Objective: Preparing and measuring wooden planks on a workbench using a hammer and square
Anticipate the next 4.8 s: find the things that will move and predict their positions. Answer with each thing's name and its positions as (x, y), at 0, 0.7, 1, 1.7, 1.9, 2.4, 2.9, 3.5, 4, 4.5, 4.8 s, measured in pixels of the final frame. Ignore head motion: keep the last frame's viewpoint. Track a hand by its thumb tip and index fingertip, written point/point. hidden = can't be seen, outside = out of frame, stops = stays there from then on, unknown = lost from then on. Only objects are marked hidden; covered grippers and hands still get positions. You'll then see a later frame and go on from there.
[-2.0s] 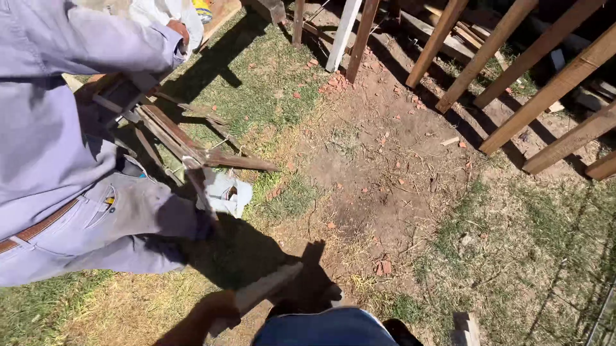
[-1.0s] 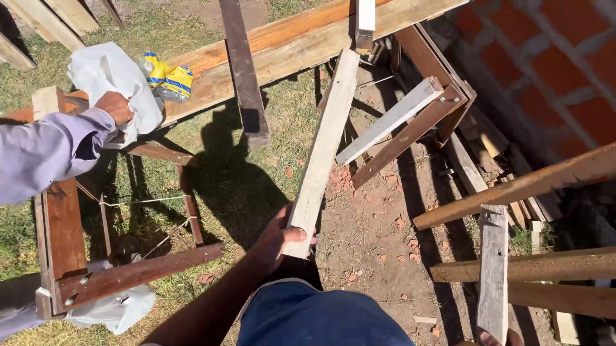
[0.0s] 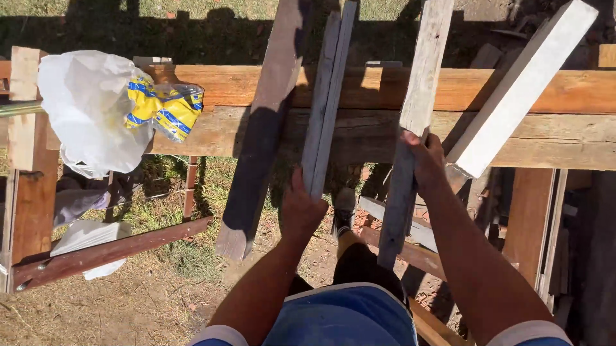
long pale wooden plank: (332, 101) (350, 108) (352, 110) (338, 104) (344, 100) (258, 59) outside hidden hidden hidden hidden
short gray wooden plank: (319, 101) (338, 110) (339, 113) (328, 112) (335, 109) (336, 121) stops
thick weathered wooden planks: (416, 125) (388, 112) (385, 116) (387, 111) (388, 110) (386, 112) (381, 99) stops
left hand: (319, 204)/(296, 168) (329, 205)/(320, 170) (332, 202)/(324, 177) (359, 193)/(321, 164) (356, 191)/(327, 167) (272, 216)/(246, 183) (94, 296)/(51, 274) (147, 314)/(116, 303) outside outside outside
right hand: (397, 131)/(408, 137) (374, 97)/(389, 106) (373, 101)/(375, 111) (369, 129)/(410, 103) (375, 137)/(411, 112) (388, 148)/(419, 124) (351, 181)/(365, 181) (311, 158)/(308, 147) (276, 157)/(267, 151) (285, 167)/(279, 162) (287, 170)/(281, 165)

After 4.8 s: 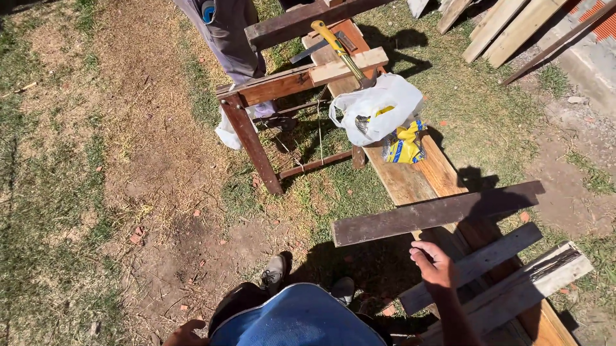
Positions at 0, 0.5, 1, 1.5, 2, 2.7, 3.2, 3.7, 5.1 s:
left hand: (212, 340)/(210, 323) (190, 275)/(192, 262) (155, 263)/(156, 254) (166, 262)/(169, 253) (163, 256)/(166, 248) (161, 257)/(164, 249) (157, 256)/(158, 248) (166, 241)/(168, 234) (192, 200)/(192, 194)
right hand: (414, 250)/(412, 243) (383, 253)/(385, 248) (333, 281)/(340, 275) (321, 277)/(327, 272) (317, 281)/(323, 279) (320, 279)/(325, 277) (320, 278)/(325, 275) (321, 246)/(326, 243) (343, 206)/(344, 206)

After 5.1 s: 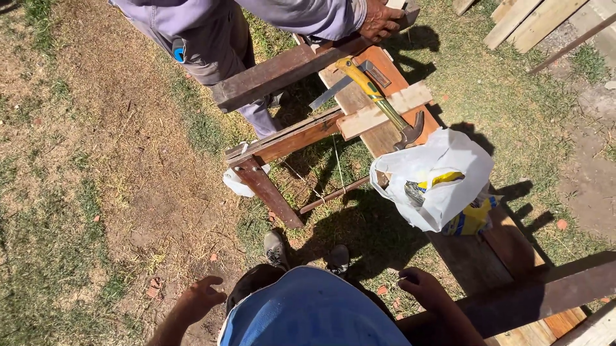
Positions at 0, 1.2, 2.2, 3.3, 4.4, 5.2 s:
left hand: (226, 296)/(223, 282) (228, 304)/(225, 291) (231, 304)/(227, 291) (233, 303)/(228, 289) (200, 323)/(198, 309) (193, 320)/(195, 307)
right hand: (399, 283)/(398, 277) (400, 287)/(399, 280) (403, 285)/(403, 278) (403, 286)/(404, 279) (373, 309)/(374, 299) outside

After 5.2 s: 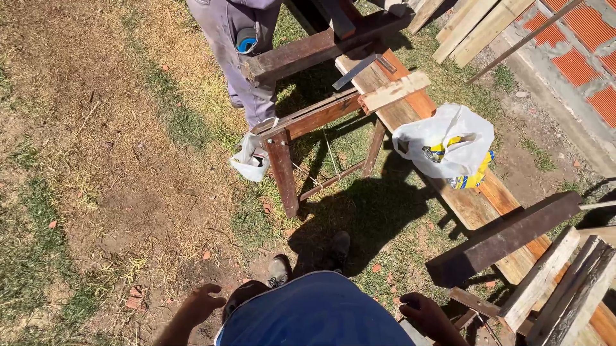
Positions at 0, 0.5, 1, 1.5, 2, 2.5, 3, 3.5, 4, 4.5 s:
left hand: (226, 300)/(221, 290) (221, 308)/(215, 299) (223, 306)/(217, 297) (237, 285)/(230, 276) (232, 286)/(224, 277) (236, 286)/(229, 278) (241, 281)/(233, 272) (247, 284)/(238, 276) (249, 297)/(240, 289) (231, 307)/(222, 298)
right hand: (401, 307)/(399, 302) (396, 293)/(396, 286) (422, 281)/(421, 279) (433, 277)/(429, 279) (458, 259)/(475, 252) (459, 256)/(470, 252) (438, 238)/(435, 237) (411, 248)/(406, 245) (411, 238)/(407, 234) (411, 252)/(410, 249)

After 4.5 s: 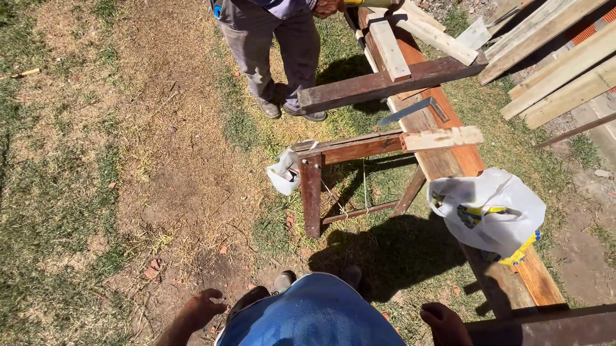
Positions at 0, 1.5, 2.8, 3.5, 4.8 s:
left hand: (227, 306)/(223, 295) (276, 233)/(271, 226) (307, 151)/(304, 150) (271, 219)/(268, 218) (272, 218)/(266, 215)
right hand: (421, 312)/(421, 307) (425, 233)/(423, 229) (444, 256)/(444, 256) (439, 249)/(438, 251) (456, 239)/(465, 228)

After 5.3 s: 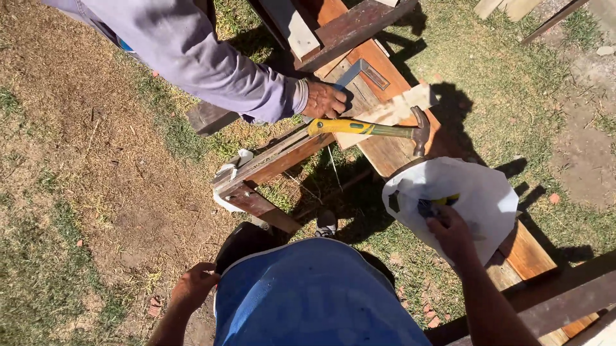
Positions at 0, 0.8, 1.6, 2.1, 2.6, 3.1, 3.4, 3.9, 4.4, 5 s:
left hand: (219, 276)/(216, 269) (173, 292)/(173, 284) (158, 299)/(160, 290) (156, 298)/(159, 289) (160, 293)/(162, 285) (170, 287)/(171, 280) (181, 284)/(182, 278) (199, 268)/(199, 260) (197, 264)/(196, 258) (226, 243)/(226, 236)
right hand: (428, 221)/(434, 208) (352, 294)/(356, 284) (326, 305)/(330, 295) (328, 315)/(332, 306) (330, 316)/(334, 307) (339, 304)/(342, 296) (354, 292)/(357, 283) (371, 272)/(375, 264) (365, 272)/(367, 264) (377, 256)/(377, 248)

